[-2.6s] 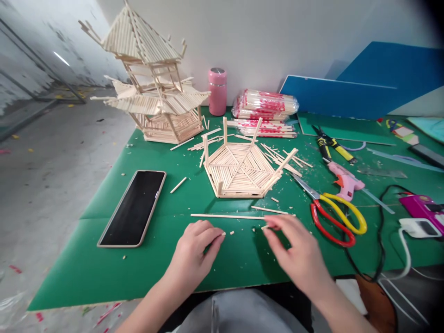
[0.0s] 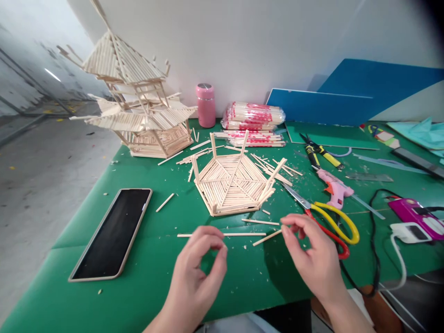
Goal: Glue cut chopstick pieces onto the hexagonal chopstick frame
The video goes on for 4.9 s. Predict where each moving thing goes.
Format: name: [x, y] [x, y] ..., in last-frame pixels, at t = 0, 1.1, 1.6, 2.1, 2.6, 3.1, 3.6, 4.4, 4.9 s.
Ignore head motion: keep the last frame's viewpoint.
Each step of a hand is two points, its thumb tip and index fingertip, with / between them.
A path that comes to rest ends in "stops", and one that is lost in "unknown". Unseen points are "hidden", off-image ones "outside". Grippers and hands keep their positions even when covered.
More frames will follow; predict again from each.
pink hot glue gun: [335, 189] [335, 189] [354, 178] [340, 200] [320, 233] [302, 233] [300, 232] [301, 232] [299, 229]
left hand: [225, 247]/[228, 253] [260, 228]/[257, 237] [261, 236]/[259, 242] [256, 228]/[256, 235] stops
right hand: [285, 231]/[282, 224] [351, 206]/[357, 205] [349, 190]/[356, 198] unknown

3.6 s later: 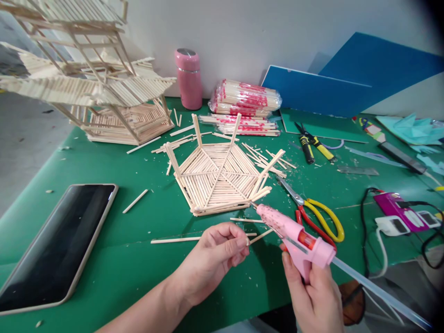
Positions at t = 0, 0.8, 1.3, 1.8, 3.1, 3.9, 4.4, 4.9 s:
pink hot glue gun: [298, 240] [300, 240] [297, 236] [348, 229] [333, 192] stops
tiny cut chopstick piece: hidden hidden hidden hidden [256, 245] [255, 233] [256, 209] [250, 205]
left hand: [248, 239]/[245, 247] [246, 237]/[244, 244] [246, 236]/[245, 243] [250, 233]/[248, 240] [259, 240]/[255, 249] [256, 231]/[255, 241] [255, 256]/[258, 244] [234, 225]/[250, 203]
right hand: [287, 264]/[293, 243] [286, 265]/[293, 242] [282, 259]/[285, 240] [334, 250]/[337, 257] [332, 198]/[334, 206] [262, 241]/[257, 237] [260, 218]/[257, 216] [255, 210]/[250, 210]

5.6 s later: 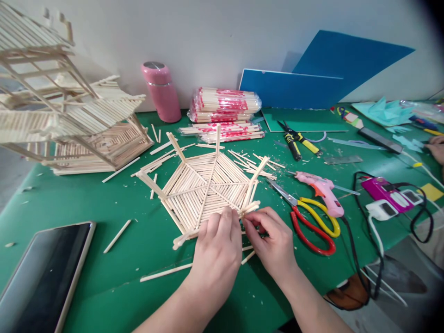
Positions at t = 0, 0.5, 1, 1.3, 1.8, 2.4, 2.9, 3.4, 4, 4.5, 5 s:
right hand: [247, 223]/[244, 223] [247, 222]/[243, 222] [248, 221]/[246, 222] [249, 221]/[245, 222] [249, 221]/[246, 222] [250, 219]/[248, 219] [250, 219]/[249, 219] [250, 222]/[250, 218] [269, 216]/[276, 221] [249, 218]/[254, 218] [248, 216]/[252, 217]

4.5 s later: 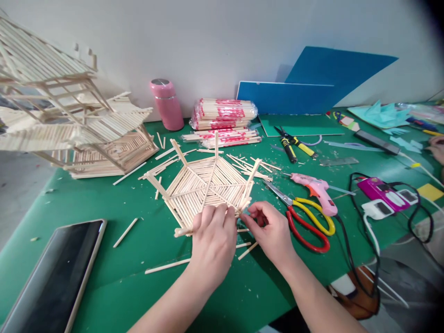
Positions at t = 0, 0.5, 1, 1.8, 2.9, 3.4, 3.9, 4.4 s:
left hand: [232, 221]/[233, 212] [232, 222]/[234, 213] [232, 221]/[234, 212] [231, 222]/[234, 213] [242, 268]/[246, 257] [223, 302]/[230, 287] [202, 301]/[210, 288] [202, 296]/[209, 285]
right hand: [245, 215]/[249, 215] [244, 214]/[248, 214] [244, 214]/[248, 215] [244, 214]/[248, 215] [327, 209]/[319, 218] [342, 224]/[344, 247] [283, 232]/[284, 233] [299, 226]/[296, 234]

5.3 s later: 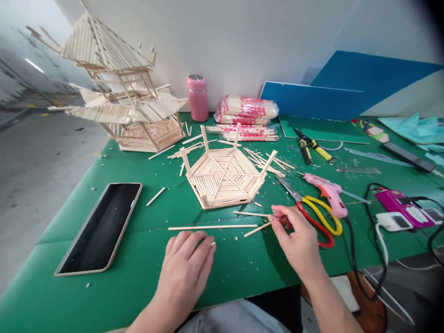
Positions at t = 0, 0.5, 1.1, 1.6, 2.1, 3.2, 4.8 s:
pink hot glue gun: [329, 191] [329, 191] [329, 191] [329, 191] [329, 191] [329, 191] [298, 227]
tiny cut chopstick piece: [214, 244] [214, 244] [226, 249] [238, 254] [236, 257] [227, 243] hidden
left hand: [210, 246]/[215, 241] [209, 238]/[215, 232] [212, 247]/[214, 248] [241, 255]/[241, 268] [238, 257]/[237, 266] [226, 238]/[226, 249] [196, 215]/[199, 216]
right hand: [273, 218]/[272, 209] [273, 222]/[269, 214] [259, 230]/[253, 222] [243, 258]/[236, 255] [243, 269]/[230, 258] [353, 206]/[354, 207] [292, 255]/[289, 251]

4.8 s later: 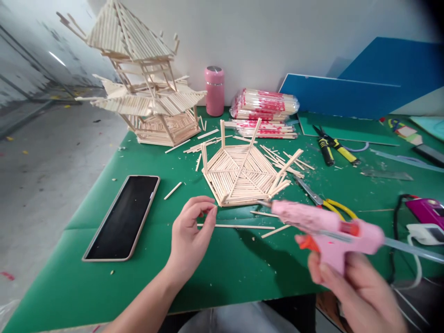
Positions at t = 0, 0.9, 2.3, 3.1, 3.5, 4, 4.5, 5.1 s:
pink hot glue gun: [330, 233] [273, 225] stops
right hand: [320, 263]/[314, 257] [274, 256]/[274, 241] [274, 255]/[271, 234] [274, 255]/[273, 234] [273, 254]/[271, 235] [275, 252]/[272, 239] [276, 252]/[274, 239] [273, 254]/[272, 243]

